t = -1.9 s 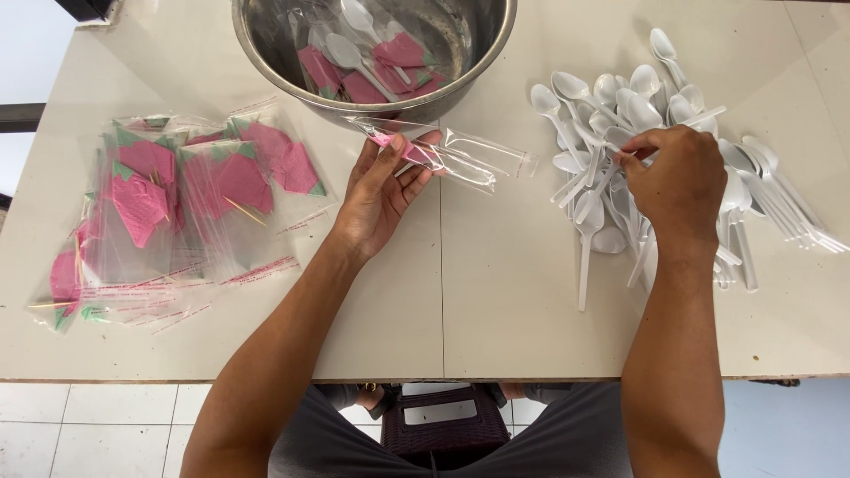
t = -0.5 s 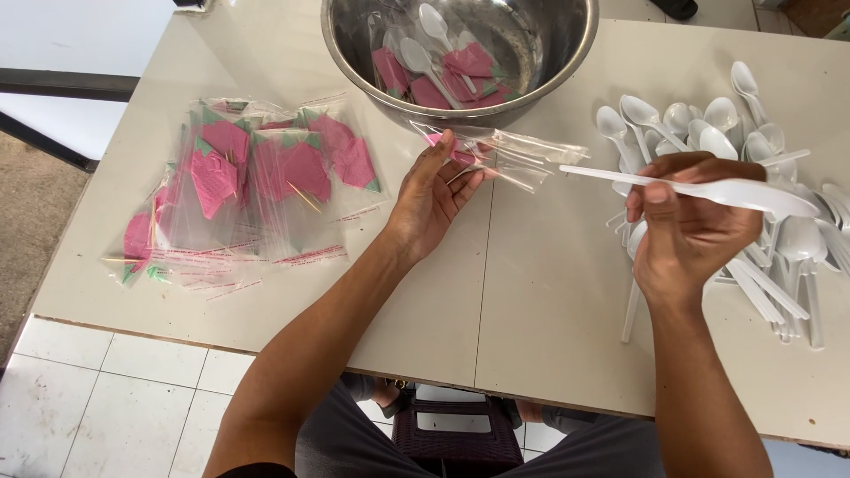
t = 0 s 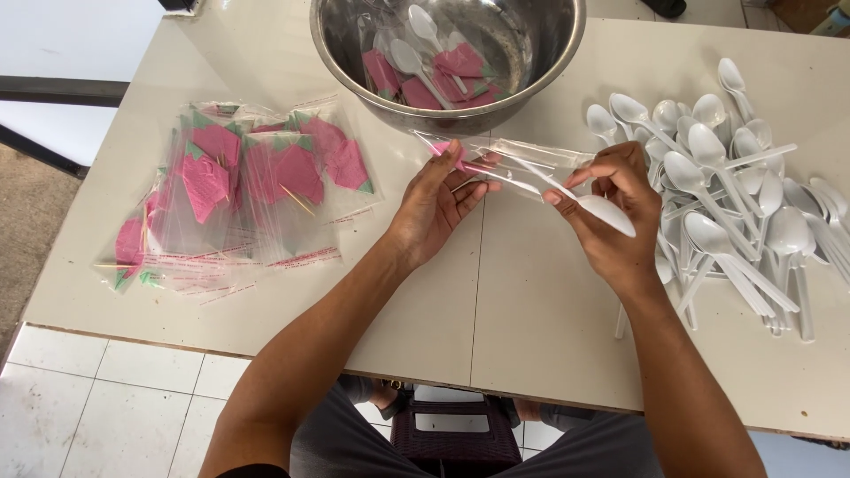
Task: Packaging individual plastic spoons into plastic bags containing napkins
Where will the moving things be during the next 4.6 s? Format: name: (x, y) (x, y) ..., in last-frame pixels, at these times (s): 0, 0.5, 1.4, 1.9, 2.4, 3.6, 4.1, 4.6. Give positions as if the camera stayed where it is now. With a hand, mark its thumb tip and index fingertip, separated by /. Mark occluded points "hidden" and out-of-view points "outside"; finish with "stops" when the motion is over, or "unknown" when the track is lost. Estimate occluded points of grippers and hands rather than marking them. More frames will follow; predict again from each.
clear bag with pink napkin: (498, 161) (497, 157) (502, 154) (492, 158) (490, 155) (498, 159) (548, 156) (524, 138)
white plastic spoon: (564, 191) (551, 176) (529, 174) (501, 174) (492, 167) (491, 166) (532, 160) (524, 156)
left hand: (456, 140)/(464, 156) (454, 141)/(460, 156) (460, 141)/(465, 154) (466, 144)/(471, 171) (457, 138)/(468, 154) (480, 157)/(485, 164) (476, 168)/(470, 149) (502, 212)/(505, 195)
right hand: (548, 187)/(576, 186) (571, 177)/(598, 149) (570, 164)/(578, 164) (546, 178)/(556, 172) (554, 181)/(540, 163) (554, 189)/(543, 169) (596, 157)/(592, 145) (542, 186)/(556, 164)

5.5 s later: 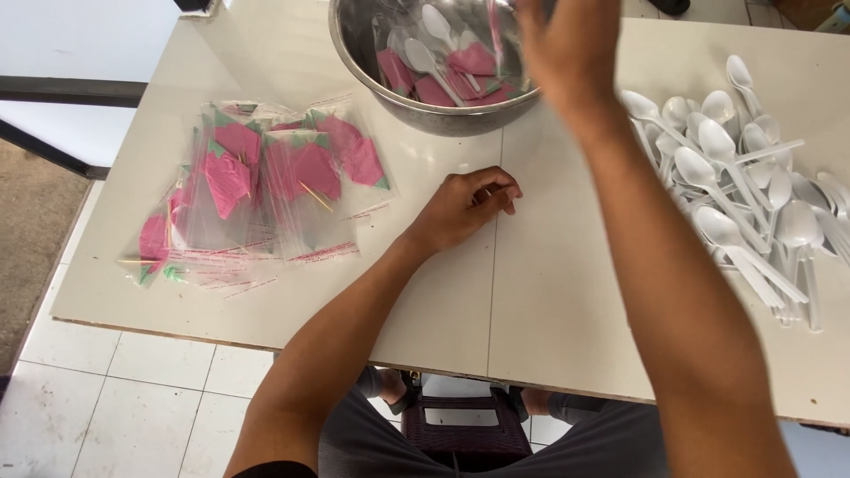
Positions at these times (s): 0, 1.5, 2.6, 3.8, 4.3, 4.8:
clear bag with pink napkin: (353, 154) (485, 155) (512, 208) (517, 179) (536, 123) (511, 151)
left hand: (507, 196)/(515, 202) (475, 142)/(482, 133) (510, 192)/(499, 176) (500, 192)/(506, 172) (457, 125)/(443, 117) (474, 138)/(433, 81)

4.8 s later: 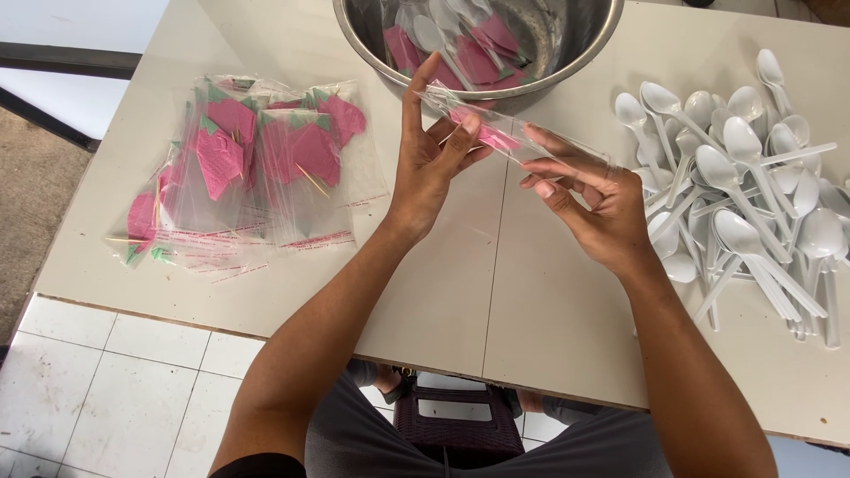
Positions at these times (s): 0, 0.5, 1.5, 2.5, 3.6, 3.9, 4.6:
clear bag with pink napkin: (518, 139) (509, 139) (520, 139) (504, 134) (500, 125) (506, 136) (505, 148)
white plastic spoon: hidden hidden hidden (766, 158) (694, 121) (557, 144) (496, 154)
left hand: (477, 122)/(436, 58) (467, 117)/(441, 89) (468, 123)/(434, 99) (456, 117)/(442, 114) (449, 116)/(442, 136) (458, 119)/(453, 140) (454, 117)/(456, 133)
right hand: (539, 182)/(526, 168) (561, 164)/(551, 152) (553, 167)/(542, 160) (748, 158)/(763, 150) (734, 125)/(750, 124) (599, 136)/(609, 129) (540, 194)/(551, 150)

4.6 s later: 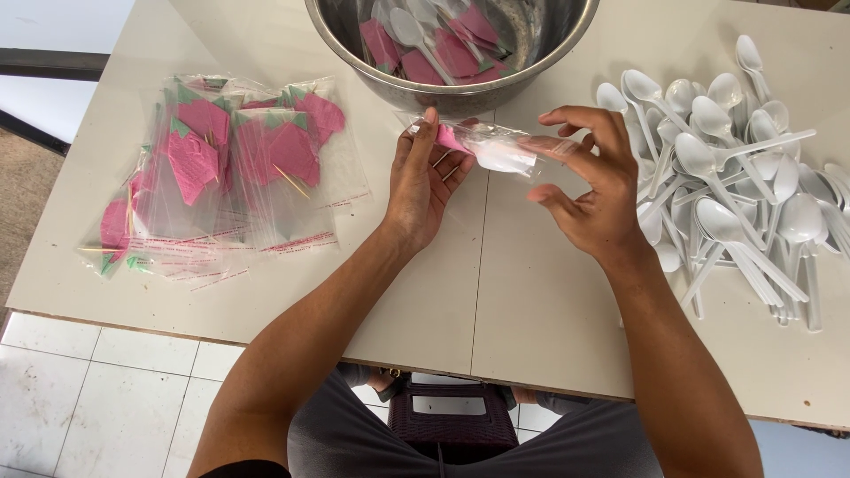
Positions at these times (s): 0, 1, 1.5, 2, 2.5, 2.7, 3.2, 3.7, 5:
clear bag with pink napkin: (485, 143) (556, 106) (563, 56) (465, 31) stops
white plastic spoon: (475, 150) (552, 117) (560, 46) (459, 24) (459, 24) (459, 24) hidden hidden hidden
clear bag with pink napkin: (282, 178) (282, 178) (282, 178) (282, 178) (282, 178) (282, 178) (282, 178) (274, 184) (456, 141)
white plastic spoon: hidden hidden hidden hidden hidden (645, 122) (630, 81) (647, 78) (553, 160)
left hand: (430, 114)/(434, 129) (509, 175)/(506, 175) (503, 174)/(510, 181) (495, 172)/(502, 180) (498, 177)/(507, 183) (497, 179)/(507, 184) (323, 116)/(304, 110) (290, 125)/(271, 86) (395, 93)/(431, 113)
right hand: (518, 191)/(528, 145) (537, 152)/(588, 118) (562, 90)/(567, 92) unknown

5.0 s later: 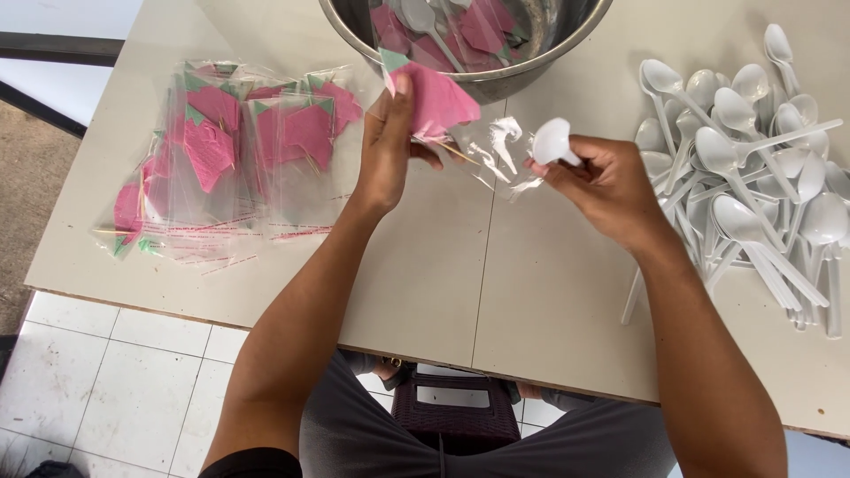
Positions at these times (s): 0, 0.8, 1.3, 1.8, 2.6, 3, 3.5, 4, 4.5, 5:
clear bag with pink napkin: (458, 126) (480, 230) (468, 221) (469, 218) (470, 210) (471, 205) (470, 202) stops
white plastic spoon: (564, 151) (550, 148) (628, 97) (566, 131) (545, 156) (526, 169) (520, 171) (499, 179) (488, 188) (479, 189)
left hand: (402, 78)/(439, 100) (517, 213)/(528, 210) (505, 198)/(511, 189) (513, 189)/(516, 185) (505, 186)/(515, 178) (503, 182)/(512, 176) (504, 182)/(516, 174) (504, 177)/(512, 175) (498, 178)/(504, 180) (497, 173)/(502, 178)
right hand: (536, 169)/(530, 163) (545, 158)/(541, 161) (616, 118)/(602, 111) (556, 141)/(555, 143) (586, 123)/(592, 100) (575, 129)/(563, 122) (576, 133)/(565, 115) (549, 143)/(548, 131) (537, 150)/(532, 146) (531, 153)/(528, 142)

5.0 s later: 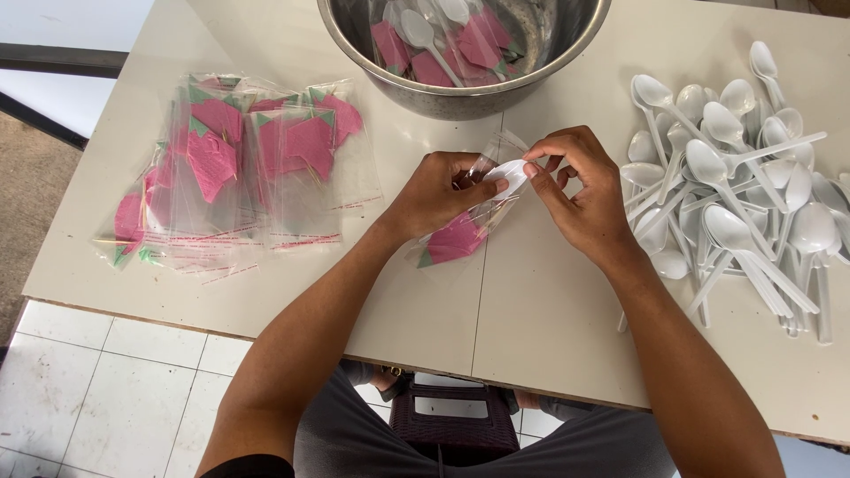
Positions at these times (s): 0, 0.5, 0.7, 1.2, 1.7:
clear bag with pink napkin: (470, 208) (469, 210) (469, 210) (477, 208) (518, 172)
white plastic spoon: (478, 199) (469, 209) (469, 210) (472, 219) (513, 186)
left hand: (495, 183)/(500, 188) (498, 180)/(499, 194) (500, 176)/(505, 190) (501, 176)/(508, 182) (492, 201)/(509, 187)
right hand: (528, 164)/(525, 154) (517, 178)/(516, 161) (518, 177)/(517, 158) (517, 183)/(517, 169) (563, 146)/(572, 127)

